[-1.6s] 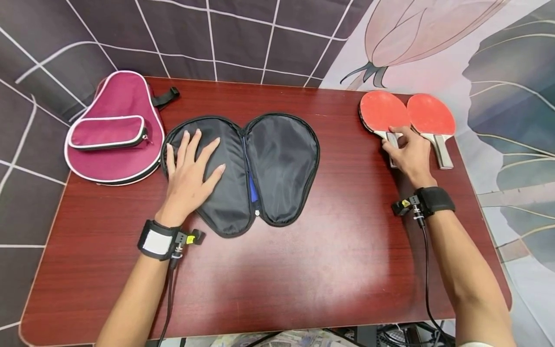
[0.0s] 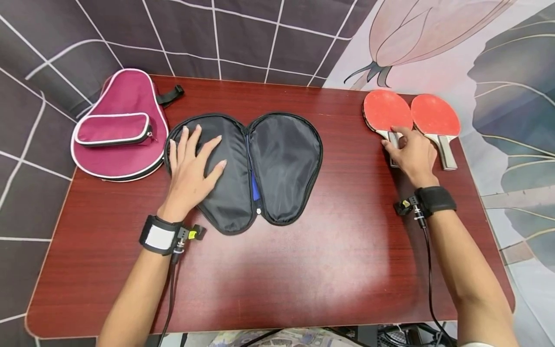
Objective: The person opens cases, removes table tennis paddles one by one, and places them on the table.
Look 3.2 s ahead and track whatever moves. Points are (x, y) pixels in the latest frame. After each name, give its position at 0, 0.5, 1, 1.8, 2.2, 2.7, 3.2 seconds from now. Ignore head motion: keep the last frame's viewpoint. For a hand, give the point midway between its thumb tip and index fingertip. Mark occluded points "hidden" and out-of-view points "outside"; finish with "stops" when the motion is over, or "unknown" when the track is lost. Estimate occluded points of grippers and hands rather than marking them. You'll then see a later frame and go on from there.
blue paddle case: (246, 171) (246, 171) (248, 171) (252, 165) (272, 162) (284, 156) (288, 164)
left hand: (223, 150) (161, 146) (164, 156) (168, 139) (231, 116) (296, 120) (317, 133)
right hand: (393, 132) (386, 136) (307, 162) unknown

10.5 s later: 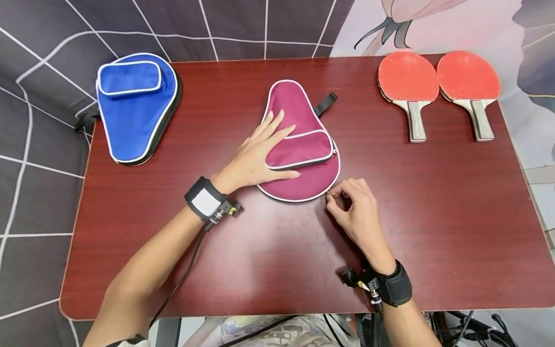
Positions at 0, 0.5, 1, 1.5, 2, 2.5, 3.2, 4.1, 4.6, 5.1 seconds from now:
magenta paddle case: (296, 145) (294, 147) (289, 150) (293, 151) (293, 150) (293, 150) (288, 152) (284, 156) stops
left hand: (299, 150) (299, 152) (303, 150) (305, 150) (306, 140) (282, 125) (273, 131) (263, 155) (258, 164) (288, 149)
right hand: (337, 199) (333, 201) (331, 204) (324, 209) (319, 208) (320, 208) (316, 208) (322, 204) stops

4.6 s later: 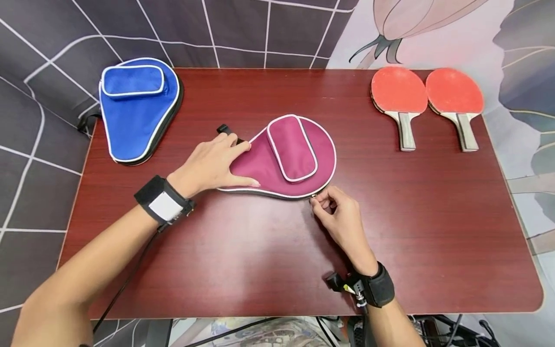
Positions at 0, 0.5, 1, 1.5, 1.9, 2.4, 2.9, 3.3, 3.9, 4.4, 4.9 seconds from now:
left hand: (256, 166) (286, 151) (302, 158) (303, 153) (305, 147) (300, 132) (294, 122) (307, 133) (302, 124) stops
right hand: (319, 202) (319, 203) (317, 203) (312, 204) (308, 205) (304, 212) (300, 221) (300, 220) (293, 223) (281, 216) (276, 214)

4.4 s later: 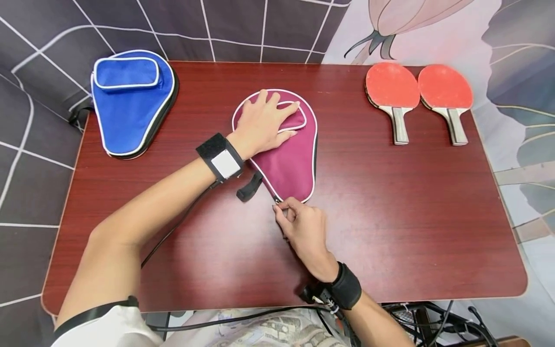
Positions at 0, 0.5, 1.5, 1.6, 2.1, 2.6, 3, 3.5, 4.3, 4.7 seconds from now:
magenta paddle case: (279, 143) (278, 143) (285, 149) (285, 149) (286, 147) (286, 145) (271, 147) (244, 156) stops
left hand: (300, 118) (299, 119) (316, 126) (323, 132) (320, 145) (319, 146) (250, 134) (190, 153) (191, 136) (166, 126)
right hand: (279, 209) (274, 207) (350, 146) (349, 137) (328, 136) (326, 140) (324, 141) (323, 142) (322, 141) (324, 125)

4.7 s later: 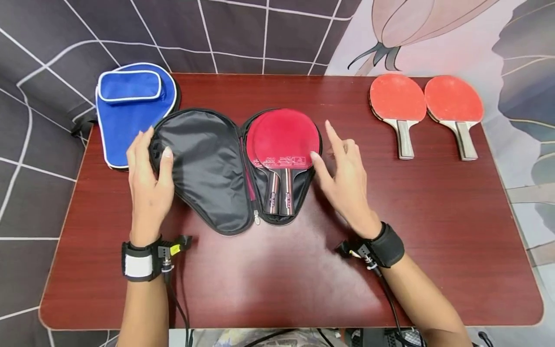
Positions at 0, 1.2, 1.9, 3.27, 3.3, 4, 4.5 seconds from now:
red paddle with dark handle: (286, 150) (289, 152) (330, 153) (475, 202) (475, 202) (468, 207) (468, 207)
left hand: (163, 140) (169, 150) (196, 155) (168, 155) stops
right hand: (323, 139) (293, 165) (338, 172) (484, 224) (484, 223) (387, 182) (273, 160)

